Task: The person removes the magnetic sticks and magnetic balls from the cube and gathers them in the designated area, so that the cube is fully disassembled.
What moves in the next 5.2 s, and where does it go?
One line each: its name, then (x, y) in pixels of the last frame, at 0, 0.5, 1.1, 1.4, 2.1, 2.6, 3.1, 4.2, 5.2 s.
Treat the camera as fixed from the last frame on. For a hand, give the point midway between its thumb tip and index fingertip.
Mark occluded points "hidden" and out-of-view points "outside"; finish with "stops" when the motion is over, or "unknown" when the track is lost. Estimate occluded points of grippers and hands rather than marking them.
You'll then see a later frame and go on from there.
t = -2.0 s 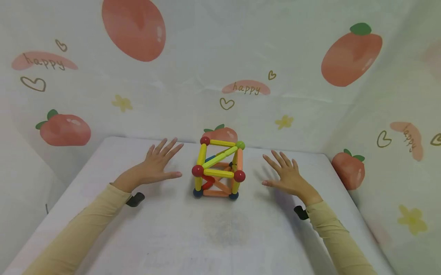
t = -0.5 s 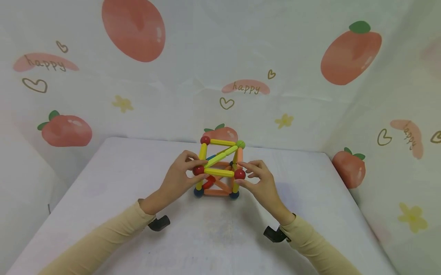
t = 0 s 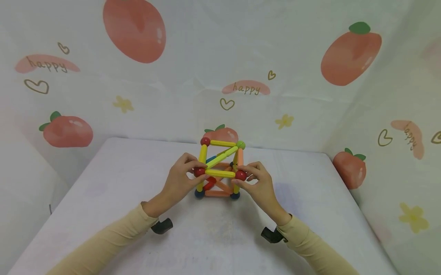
red magnetic ball: (240, 176) (242, 176) (242, 176) (242, 176) (242, 177) (243, 177) (246, 175) (261, 169) (265, 174)
short lime magnetic stick: hidden hidden hidden hidden hidden hidden hidden (255, 176) (265, 188)
right hand: (233, 176) (234, 176) (235, 176) (235, 176) (236, 176) (236, 176) (240, 175) (255, 171) (261, 176)

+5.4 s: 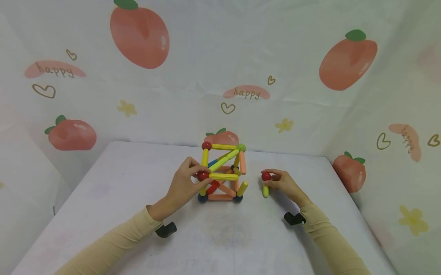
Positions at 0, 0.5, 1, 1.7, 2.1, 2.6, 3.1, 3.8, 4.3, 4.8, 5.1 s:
long yellow magnetic stick: (243, 189) (243, 189) (243, 189) (243, 189) (243, 189) (243, 189) (243, 189) (242, 188) (242, 188) (247, 188) (255, 186)
right hand: (262, 179) (260, 179) (261, 179) (261, 173) (260, 173) (264, 171) (250, 180) (239, 188) (239, 186) (243, 187) (252, 183)

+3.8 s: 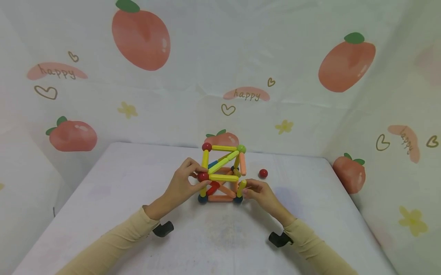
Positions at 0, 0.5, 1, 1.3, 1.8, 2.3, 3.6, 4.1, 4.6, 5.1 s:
long yellow magnetic stick: (242, 189) (243, 189) (247, 188) (255, 187) (269, 194) (268, 219) (268, 224) stops
right hand: (239, 189) (239, 187) (243, 188) (252, 184) (266, 188) (264, 210) (264, 212) (251, 190) (239, 174) (245, 161)

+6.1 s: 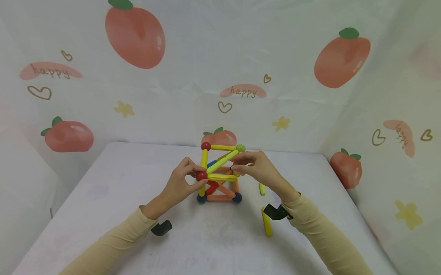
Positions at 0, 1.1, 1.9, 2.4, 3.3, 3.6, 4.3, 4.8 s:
long yellow magnetic stick: (223, 177) (221, 181) (261, 191) (275, 209) (274, 221) stops
right hand: (229, 166) (214, 179) (255, 184) (271, 200) (268, 213) stops

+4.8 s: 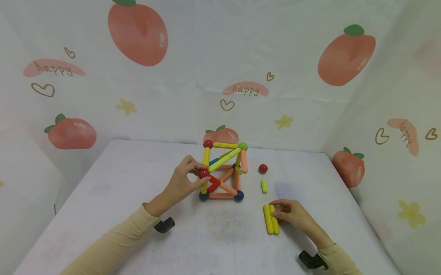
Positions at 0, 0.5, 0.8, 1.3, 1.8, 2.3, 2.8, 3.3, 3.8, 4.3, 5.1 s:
long orange magnetic stick: (244, 161) (244, 161) (244, 161) (244, 161) (244, 162) (244, 163) (246, 163) (249, 166) (263, 179) (279, 202) (281, 217)
right hand: (269, 212) (271, 207) (268, 179) (246, 156) (241, 157) (242, 157) (243, 157) (246, 158) (259, 171) (276, 194) (276, 208)

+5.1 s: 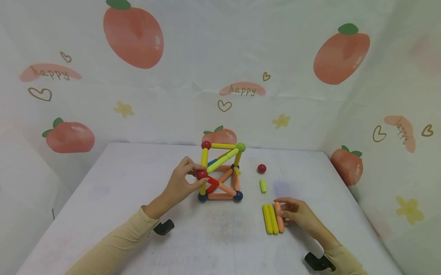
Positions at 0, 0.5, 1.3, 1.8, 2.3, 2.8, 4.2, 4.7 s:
long yellow magnetic stick: (237, 171) (237, 171) (237, 171) (237, 171) (237, 171) (238, 172) (259, 184) (279, 199)
right hand: (275, 208) (273, 209) (273, 210) (275, 195) (246, 168) (235, 169) (256, 177) (276, 190)

